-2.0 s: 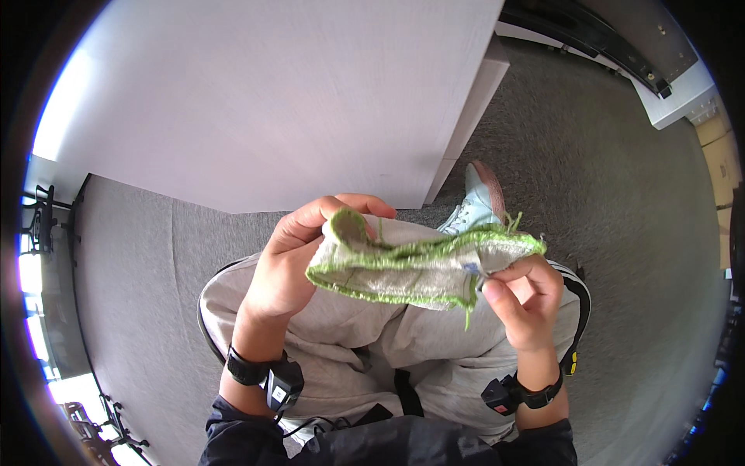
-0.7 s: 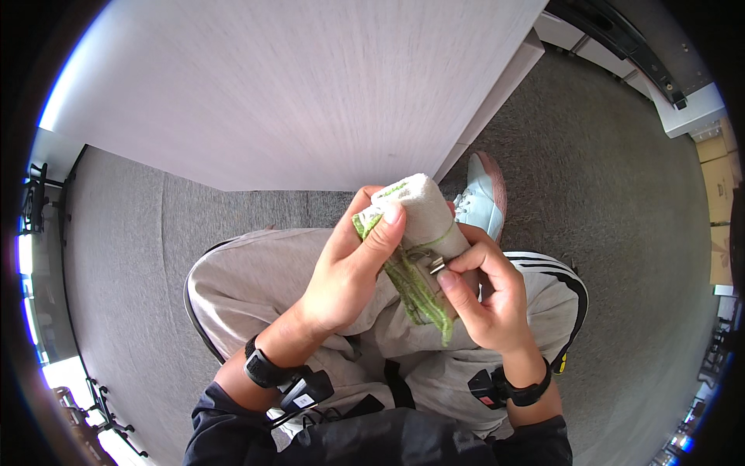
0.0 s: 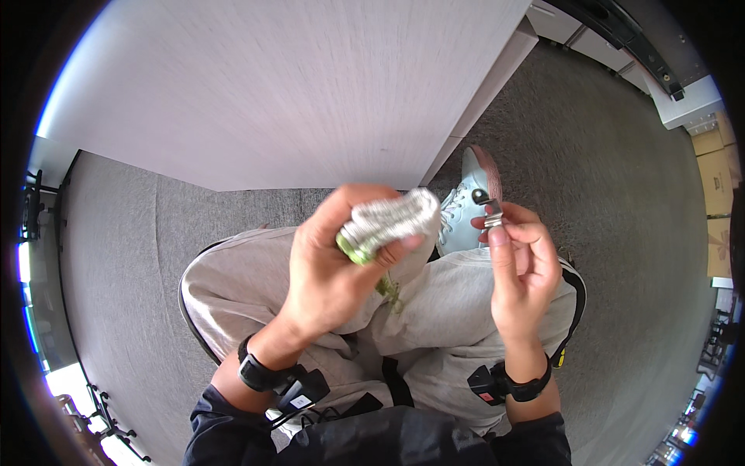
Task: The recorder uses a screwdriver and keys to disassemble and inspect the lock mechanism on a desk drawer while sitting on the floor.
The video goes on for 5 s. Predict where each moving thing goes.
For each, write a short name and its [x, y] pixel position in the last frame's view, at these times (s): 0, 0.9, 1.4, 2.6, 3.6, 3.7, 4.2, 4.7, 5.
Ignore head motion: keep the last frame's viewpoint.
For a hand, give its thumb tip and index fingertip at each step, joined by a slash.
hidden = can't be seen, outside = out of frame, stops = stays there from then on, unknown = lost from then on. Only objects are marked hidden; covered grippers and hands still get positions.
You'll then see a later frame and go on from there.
white cloth with green trim: [388, 231] [371, 223] [400, 246] [428, 273] [392, 235] [396, 237] [413, 252] [396, 242] [388, 263]
small metal lock bracket: [490, 211] [472, 227] hidden [438, 221] [419, 190] [424, 188] [450, 220] [449, 227] [449, 232]
left hand: [418, 246]/[399, 195] [391, 222]/[381, 187] [409, 250]/[402, 203] [426, 268]/[440, 228] [413, 240]/[405, 202] [416, 243]/[412, 204] [414, 253]/[419, 217] [408, 243]/[413, 206] [411, 255]/[416, 220]
right hand: [492, 231]/[497, 227] [476, 251]/[484, 250] [441, 252]/[452, 250] [454, 256]/[474, 267] [447, 262]/[435, 222] [448, 260]/[438, 222] [464, 230]/[463, 211] [434, 247]/[433, 209] [428, 278]/[443, 225]

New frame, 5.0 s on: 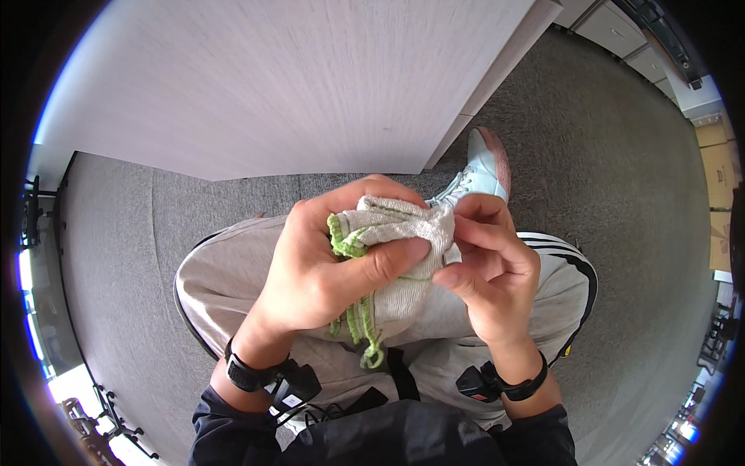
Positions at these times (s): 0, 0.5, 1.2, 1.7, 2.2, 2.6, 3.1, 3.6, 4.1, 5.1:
white cloth with green trim: [393, 256] [418, 283] [431, 257] [397, 243] [409, 252] [388, 230] [381, 237] [390, 244] [375, 235] [249, 236]
small metal lock bracket: [460, 220] [460, 229] [477, 228] [484, 237] [453, 262] [417, 266] [411, 258] [433, 262] [475, 227] [490, 219]
left hand: [419, 247]/[423, 207] [433, 276]/[447, 237] [448, 272]/[454, 227] [422, 253]/[414, 199] [434, 259]/[433, 212] [419, 232]/[405, 193] [385, 218]/[354, 176] [391, 232]/[360, 182] [362, 215]/[342, 164] [279, 207]/[185, 158]
right hand: [438, 272]/[454, 213] [450, 264]/[472, 199] [464, 275]/[477, 201] [483, 286]/[488, 201] [444, 292]/[457, 225] [410, 293]/[425, 233] [400, 289]/[415, 230] [421, 292]/[423, 242] [522, 238]/[460, 207] [534, 225]/[479, 194]

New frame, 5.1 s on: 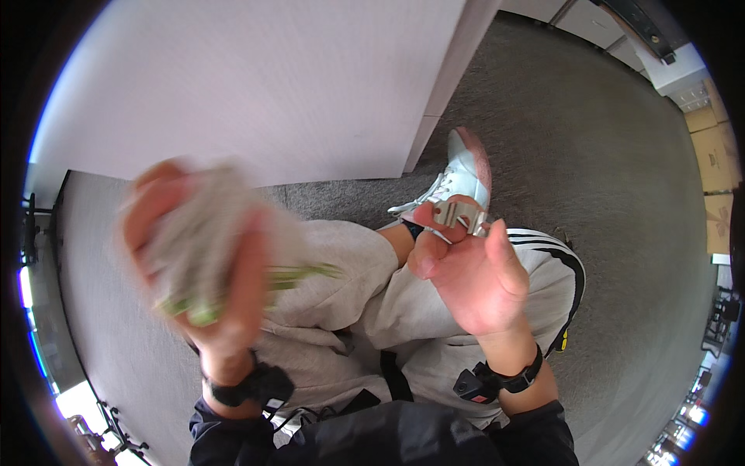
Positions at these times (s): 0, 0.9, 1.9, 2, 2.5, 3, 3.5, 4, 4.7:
white cloth with green trim: [215, 245] [180, 261] stops
small metal lock bracket: [461, 217] [448, 262] [515, 210] [517, 208] [524, 235] [545, 298] [558, 329] [557, 332] [555, 334]
small brass screw: hidden hidden [566, 231] [566, 231] [576, 257] [591, 302] [571, 322] [567, 326] [557, 327]
left hand: [251, 217]/[164, 177] [257, 289]/[258, 267] [533, 227]/[492, 226] [533, 222]/[498, 227] [534, 239]/[514, 249] [545, 313]/[541, 302] [546, 346]/[548, 334] [537, 349]/[545, 334] [531, 347]/[539, 335]
right hand: [507, 219]/[449, 192] [422, 274]/[474, 212] [576, 261]/[580, 253] [562, 259]/[567, 250] [547, 230]/[550, 231] [592, 301]/[601, 288] [565, 324]/[583, 313] [556, 329]/[577, 325] [543, 342]/[572, 320]

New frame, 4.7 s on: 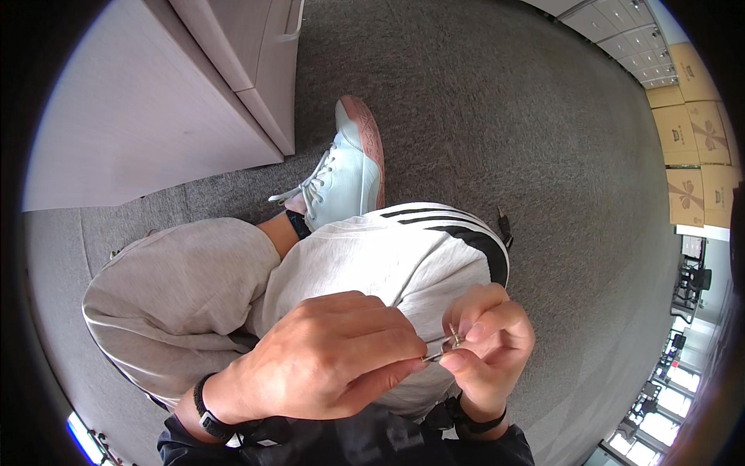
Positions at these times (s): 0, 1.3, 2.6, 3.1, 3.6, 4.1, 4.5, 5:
small metal lock bracket: [443, 348] [254, 231] [89, 197] [93, 196] [88, 198] [74, 214] [81, 206] [90, 209]
black and yellow screwdriver: hidden [527, 328] hidden [216, 293] [213, 297] [210, 300] stops
small brass screw: [454, 336] [276, 222] [113, 170] [119, 160] [112, 163] [99, 189] [104, 181] [113, 180]
left hand: [411, 363]/[417, 350] [218, 233]/[229, 263] [84, 213]/[93, 204] [96, 217]/[91, 202] [88, 215]/[90, 205] [67, 221]/[81, 224] [75, 218]/[86, 220] [89, 222]/[89, 223]
right hand: [430, 356]/[469, 331] [566, 321]/[539, 247] unknown

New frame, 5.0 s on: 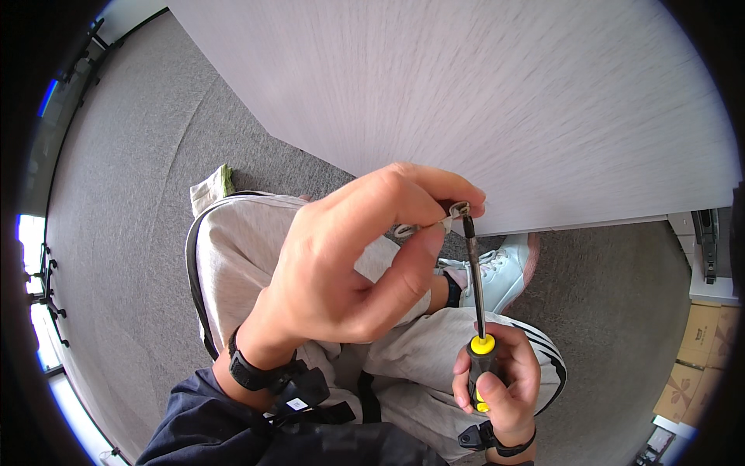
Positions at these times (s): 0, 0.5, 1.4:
small metal lock bracket: [440, 219] [452, 214] [721, 302]
black and yellow screwdriver: [483, 354] [496, 356] [545, 374]
small brass screw: [462, 210] [579, 237] [728, 293]
left hand: [418, 221]/[424, 226] [412, 224]/[430, 236] [711, 283]/[720, 284]
right hand: [483, 377]/[477, 322] [523, 375]/[482, 340] [504, 415]/[539, 367]

